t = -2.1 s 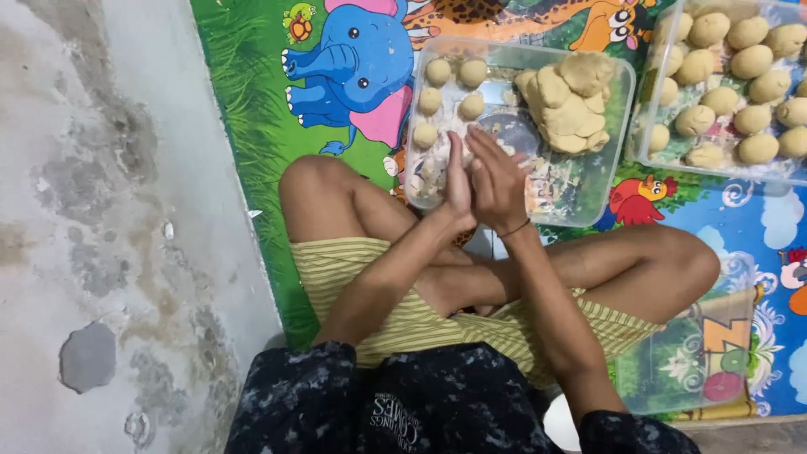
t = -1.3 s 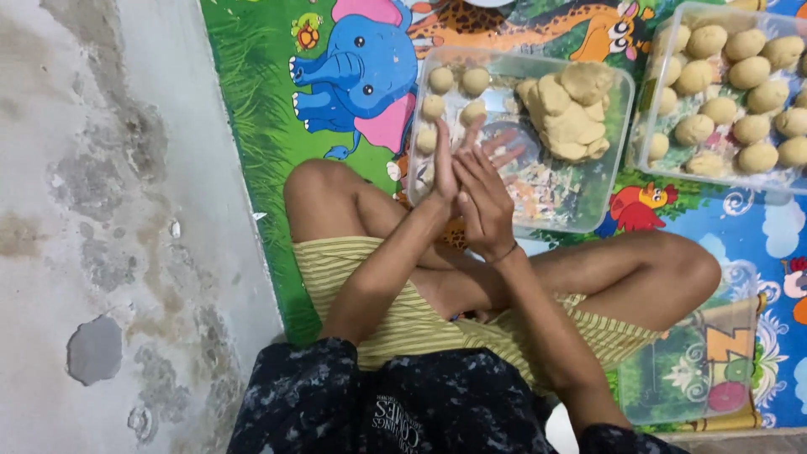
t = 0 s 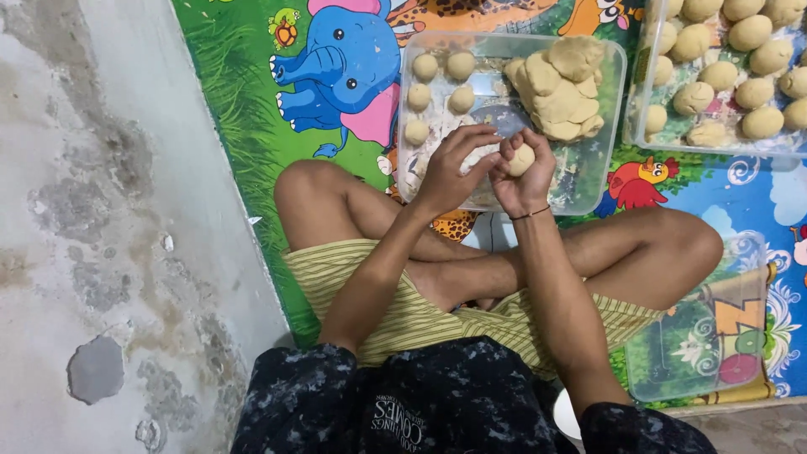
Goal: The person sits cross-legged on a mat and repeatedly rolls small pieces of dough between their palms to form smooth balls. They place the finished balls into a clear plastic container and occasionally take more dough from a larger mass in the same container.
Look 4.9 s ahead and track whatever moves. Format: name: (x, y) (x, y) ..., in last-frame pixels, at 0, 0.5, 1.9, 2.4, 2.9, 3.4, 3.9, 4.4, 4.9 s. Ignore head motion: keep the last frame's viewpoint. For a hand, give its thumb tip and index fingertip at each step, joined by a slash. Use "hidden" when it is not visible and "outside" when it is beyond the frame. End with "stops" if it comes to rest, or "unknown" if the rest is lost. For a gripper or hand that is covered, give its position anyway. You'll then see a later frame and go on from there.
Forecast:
small yellow dough ball: (520, 159) (512, 172) (489, 162) (488, 157) (473, 160) (498, 170) (462, 159) (498, 166) (488, 157)
left hand: (497, 154)/(503, 136) (483, 136)/(490, 128) (450, 125)/(475, 139) (439, 119)/(489, 129) (469, 126)/(483, 147) (470, 129)/(491, 139) (460, 117)/(460, 147) (460, 120)/(477, 130) (487, 125)/(497, 148)
right hand: (529, 128)/(519, 144) (520, 129)/(520, 161) (502, 135)/(485, 141) (502, 124)/(488, 141) (507, 138)/(491, 143) (502, 132)/(502, 155) (505, 131)/(486, 135) (504, 131)/(496, 156) (502, 132)/(489, 142)

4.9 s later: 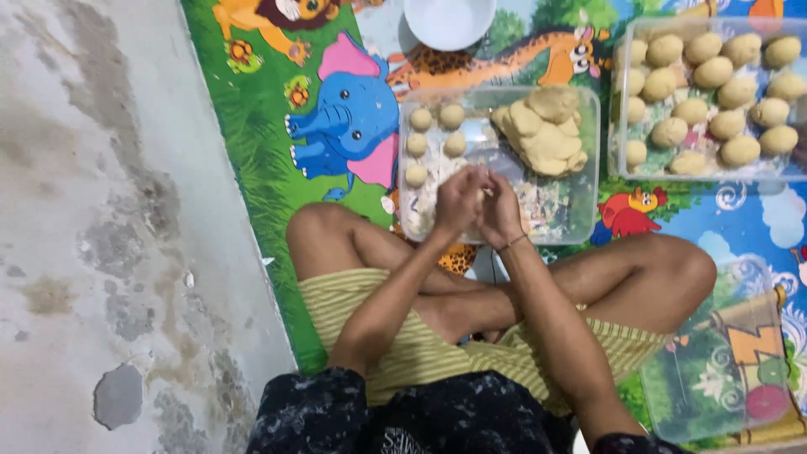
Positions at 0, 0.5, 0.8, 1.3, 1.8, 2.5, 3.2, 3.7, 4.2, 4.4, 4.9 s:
small yellow dough ball: (482, 193) (461, 202) (475, 189) (462, 190) (492, 196) (483, 200) (480, 197) (455, 196) (494, 197) (463, 201) (489, 196)
left hand: (477, 164)/(488, 183) (445, 162)/(467, 175) (465, 160)/(477, 178) (457, 161)/(466, 180) (458, 159)/(474, 171) (467, 163)/(485, 174) (470, 168)/(490, 180) (446, 164)/(454, 186) (458, 164)/(475, 174) (451, 168)/(471, 183) (471, 174)/(482, 185)
right hand: (493, 170)/(483, 179) (481, 174)/(469, 182) (491, 168)/(480, 175) (478, 174)/(473, 169) (495, 164)/(494, 186) (484, 170)/(486, 186) (485, 165)/(478, 178) (491, 168)/(475, 175) (503, 166)/(497, 192) (477, 176)/(466, 184) (492, 171)/(485, 183)

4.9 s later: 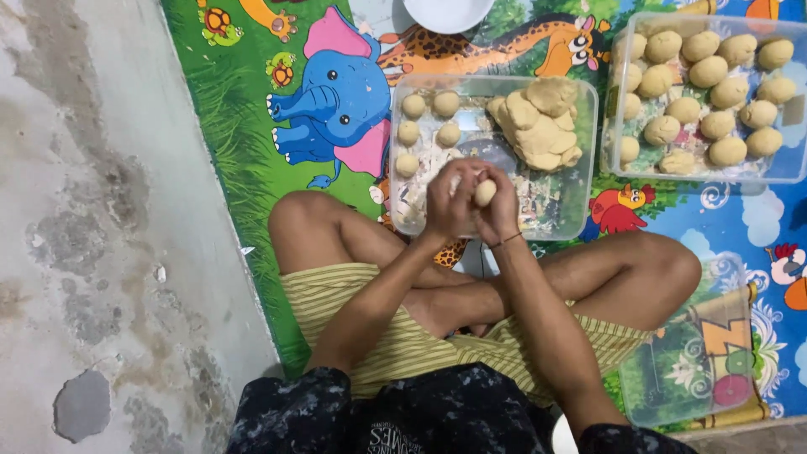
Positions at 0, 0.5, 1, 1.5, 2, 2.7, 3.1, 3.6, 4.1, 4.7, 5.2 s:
small yellow dough ball: (485, 192) hidden hidden hidden hidden hidden hidden hidden hidden (451, 205) hidden
left hand: (473, 170)/(481, 181) (398, 146)/(454, 131) (402, 154)/(466, 149) (397, 165)/(452, 155) (384, 158)/(444, 134) (386, 152)/(442, 132) (409, 164)/(466, 151) (401, 165)/(453, 166) (391, 156)/(448, 136) (390, 165)/(465, 152) (390, 158)/(442, 134)
right hand: (489, 165)/(482, 178) (435, 206)/(424, 190) (452, 192)/(442, 179) (421, 215)/(420, 201) (432, 222)/(424, 203) (416, 236)/(406, 213) (412, 226)/(404, 208) (453, 195)/(444, 172) (419, 227)/(412, 204) (459, 194)/(450, 169) (416, 234)/(406, 212)

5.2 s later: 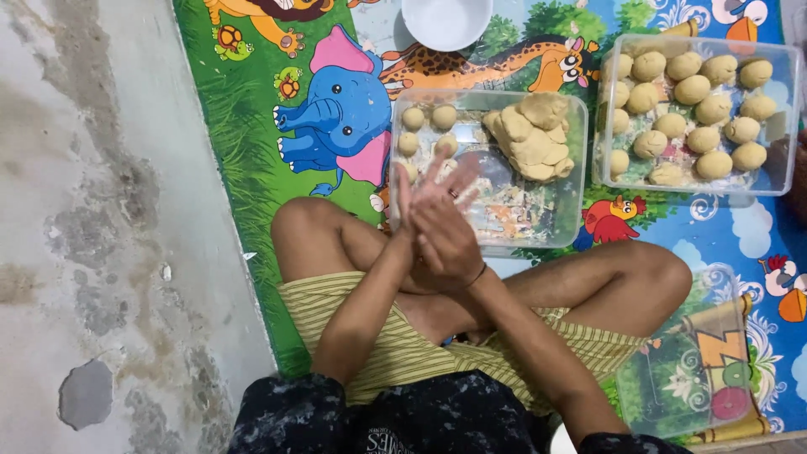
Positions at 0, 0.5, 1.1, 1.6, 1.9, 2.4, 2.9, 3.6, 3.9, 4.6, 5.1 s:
small yellow dough ball: hidden hidden hidden hidden (444, 197) (483, 200) (462, 189) (482, 207) (452, 198) (466, 200) (456, 189)
left hand: (392, 164)/(442, 142) (383, 166)/(450, 149) (412, 169)/(468, 157) (441, 180)/(461, 191) (441, 164)/(450, 186) (436, 158)/(456, 171) (445, 168)/(464, 175) (439, 167)/(457, 175) (444, 168)/(457, 186) (453, 176)/(471, 188) (434, 157)/(464, 168)
right hand: (416, 236)/(407, 214) (439, 208)/(436, 189) (418, 231)/(412, 203) (434, 203)/(434, 178) (477, 175)/(460, 171) (487, 173)/(479, 188) (499, 169)/(479, 167) (492, 174)/(482, 192) (516, 167)/(498, 174) (487, 176)/(475, 181) (480, 172)/(468, 177)

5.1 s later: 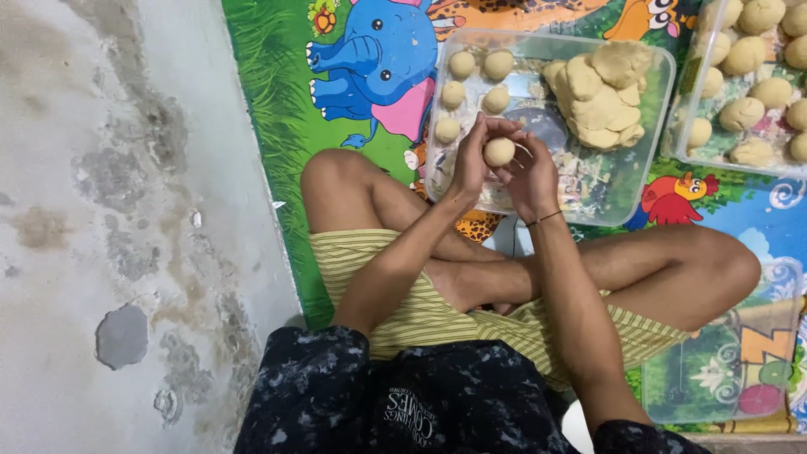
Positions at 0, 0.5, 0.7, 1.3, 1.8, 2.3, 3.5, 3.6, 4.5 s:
small yellow dough ball: (499, 151) (520, 156) (493, 157) (526, 163) (507, 161) (501, 162) (513, 161) (520, 166) (521, 163)
left hand: (479, 112)/(511, 127) (490, 129)/(512, 140) (486, 123)/(503, 146) (494, 127)/(511, 134) (497, 124)/(513, 149) (498, 129)/(510, 151) (498, 123)/(531, 132) (497, 128)/(526, 133) (497, 127)/(519, 130)
right hand: (530, 133)/(514, 137) (545, 133)/(522, 137) (551, 133)/(532, 134) (550, 129)/(534, 150) (523, 136)/(511, 148) (544, 135)/(528, 134) (529, 134)/(514, 147) (527, 140)/(516, 156) (528, 138)/(517, 149)

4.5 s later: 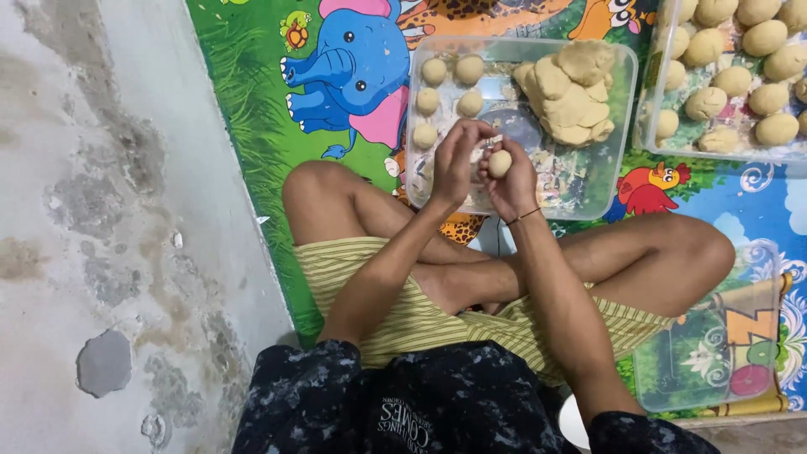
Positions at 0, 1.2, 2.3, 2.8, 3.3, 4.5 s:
small yellow dough ball: (499, 163) (471, 155) (487, 158) (473, 159) (502, 165) (493, 170)
left hand: (470, 129)/(492, 131) (462, 134)/(480, 143) (476, 132)/(501, 137) (460, 135)/(487, 139) (469, 128)/(496, 130) (492, 135)/(510, 152)
right hand: (505, 139)/(495, 150) (539, 122)/(522, 116) (499, 140)/(489, 141) (489, 142)/(490, 126) (512, 141)/(499, 154) (496, 132)/(482, 145)

